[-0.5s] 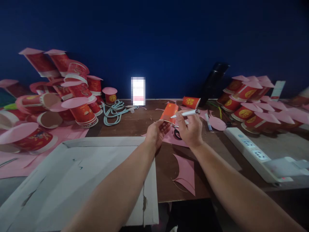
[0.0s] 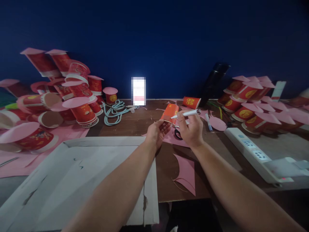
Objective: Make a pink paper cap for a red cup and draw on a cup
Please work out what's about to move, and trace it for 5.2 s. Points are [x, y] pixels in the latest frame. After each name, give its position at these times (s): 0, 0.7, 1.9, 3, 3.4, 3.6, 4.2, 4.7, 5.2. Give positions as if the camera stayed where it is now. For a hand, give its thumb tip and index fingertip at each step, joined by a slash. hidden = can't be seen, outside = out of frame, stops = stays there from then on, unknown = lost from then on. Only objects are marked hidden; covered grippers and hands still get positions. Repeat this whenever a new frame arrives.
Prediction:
white marker pen: [185, 114] [186, 113] [186, 115] [186, 114] [192, 112] [191, 114] [186, 117] [187, 113] [183, 115]
left hand: [163, 121]/[165, 121] [163, 121]/[165, 121] [163, 121]/[164, 121] [163, 121]/[164, 121] [163, 121]/[163, 120] [163, 119]/[163, 119] [172, 120]/[172, 120] [164, 118]/[163, 119] [166, 118]/[166, 119]
right hand: [179, 115]/[179, 114] [180, 115]/[179, 114] [179, 115]/[179, 116] [179, 115]/[179, 114] [186, 111]/[183, 110] [187, 108]/[185, 109] [179, 112]/[179, 113] [183, 113]/[179, 109] [178, 115]/[175, 113]

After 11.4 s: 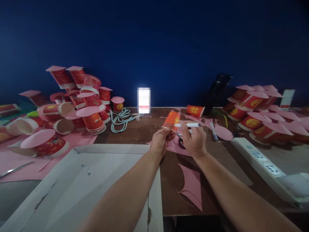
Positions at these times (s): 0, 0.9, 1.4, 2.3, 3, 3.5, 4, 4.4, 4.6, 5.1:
left hand: [171, 128]/[171, 130] [176, 129]/[175, 132] [175, 133]/[176, 136] [173, 134]/[175, 139] [170, 134]/[173, 139] [171, 135]/[174, 139] [171, 133]/[172, 139] [172, 133]/[173, 139] stops

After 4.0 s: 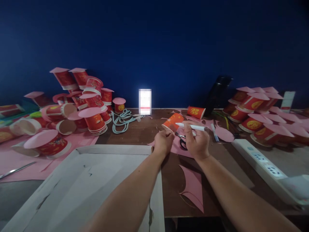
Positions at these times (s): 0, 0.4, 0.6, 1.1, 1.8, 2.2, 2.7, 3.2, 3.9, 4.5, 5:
left hand: [172, 135]/[173, 140] [173, 135]/[174, 140] [173, 135]/[175, 140] [175, 134]/[176, 138] [172, 130]/[173, 131] [173, 130]/[173, 132] [175, 130]/[176, 132] [175, 132]/[176, 135] [175, 130]/[175, 132] [176, 132]/[177, 134] [175, 133]/[176, 135]

